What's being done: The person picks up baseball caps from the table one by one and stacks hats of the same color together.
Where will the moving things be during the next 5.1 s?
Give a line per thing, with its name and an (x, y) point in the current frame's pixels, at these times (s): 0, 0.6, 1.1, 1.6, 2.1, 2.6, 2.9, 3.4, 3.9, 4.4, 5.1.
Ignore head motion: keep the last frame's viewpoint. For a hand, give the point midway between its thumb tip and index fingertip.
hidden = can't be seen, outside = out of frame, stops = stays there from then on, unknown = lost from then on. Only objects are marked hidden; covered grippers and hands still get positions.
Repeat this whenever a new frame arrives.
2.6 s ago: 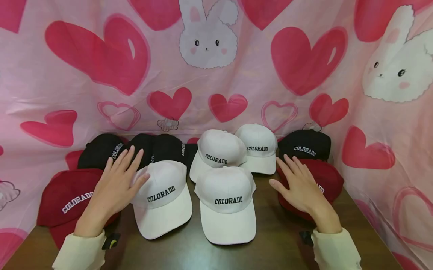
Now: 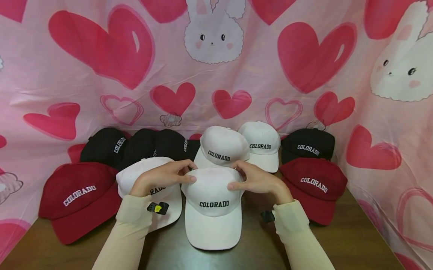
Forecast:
white Colorado baseball cap: (154, 192) (154, 192) (154, 192) (154, 192) (154, 192) (154, 192) (154, 192) (151, 194) (150, 190) hidden (186, 196)
left hand: (195, 178) (194, 179) (191, 171) (157, 155) (141, 161) (135, 166) (134, 169) (128, 176) (126, 174) (122, 173) (167, 177)
right hand: (229, 181) (227, 182) (227, 180) (227, 170) (220, 168) (210, 173) (207, 176) (206, 178) (208, 176) (208, 171) (209, 175)

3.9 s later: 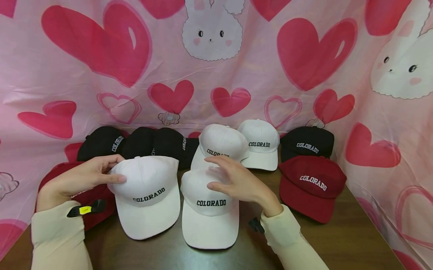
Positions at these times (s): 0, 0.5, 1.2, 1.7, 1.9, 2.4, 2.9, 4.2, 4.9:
white Colorado baseball cap: (145, 196) (142, 192) (185, 200) (201, 209) (205, 209) (211, 209) (210, 208) (210, 201) (210, 200)
left hand: (124, 174) (120, 173) (165, 177) (185, 181) (190, 181) (198, 178) (198, 176) (196, 173) (197, 172)
right hand: (207, 175) (207, 170) (208, 174) (222, 184) (225, 185) (231, 183) (229, 181) (229, 176) (228, 176)

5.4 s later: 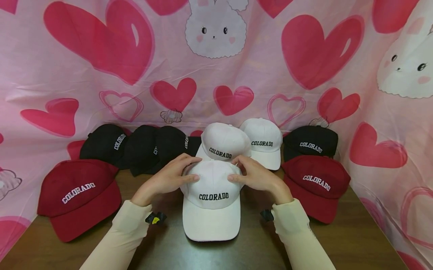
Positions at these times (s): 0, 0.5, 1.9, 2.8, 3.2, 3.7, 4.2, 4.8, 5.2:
white Colorado baseball cap: (223, 144) (223, 144) (222, 145) (232, 136) (235, 124) (229, 137) (218, 168) (214, 187) (214, 194)
left hand: (199, 170) (197, 171) (202, 165) (198, 158) (189, 150) (185, 145) (188, 144) (195, 156) (197, 166)
right hand: (230, 175) (234, 170) (238, 140) (248, 128) (256, 122) (259, 133) (244, 155) (236, 166) (235, 168)

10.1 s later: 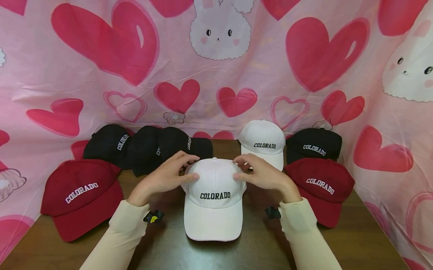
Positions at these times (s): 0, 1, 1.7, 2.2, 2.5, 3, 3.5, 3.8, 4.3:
white Colorado baseball cap: (263, 144) (263, 144) (262, 146) (257, 151) (258, 152) (263, 146) (268, 132) (268, 130) (251, 155)
left hand: (197, 170) (200, 162) (206, 164) (206, 163) (205, 163) (203, 163) (201, 160) (199, 157) (196, 150)
right hand: (234, 171) (274, 129) (275, 127) (272, 130) (272, 134) (276, 124) (284, 112) (292, 109) (285, 131)

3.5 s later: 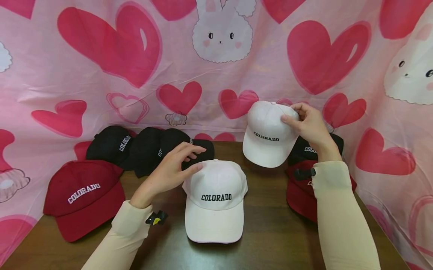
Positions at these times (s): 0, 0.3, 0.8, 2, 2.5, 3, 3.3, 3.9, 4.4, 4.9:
white Colorado baseball cap: (270, 134) (269, 131) (253, 156) (222, 195) (216, 194) (216, 194) (215, 195) stops
left hand: (202, 161) (201, 158) (197, 151) (202, 168) (199, 162) (198, 160) (197, 162) (196, 167) stops
right hand: (285, 114) (294, 111) (286, 133) (244, 162) (244, 166) (241, 165) (238, 166) (235, 170) stops

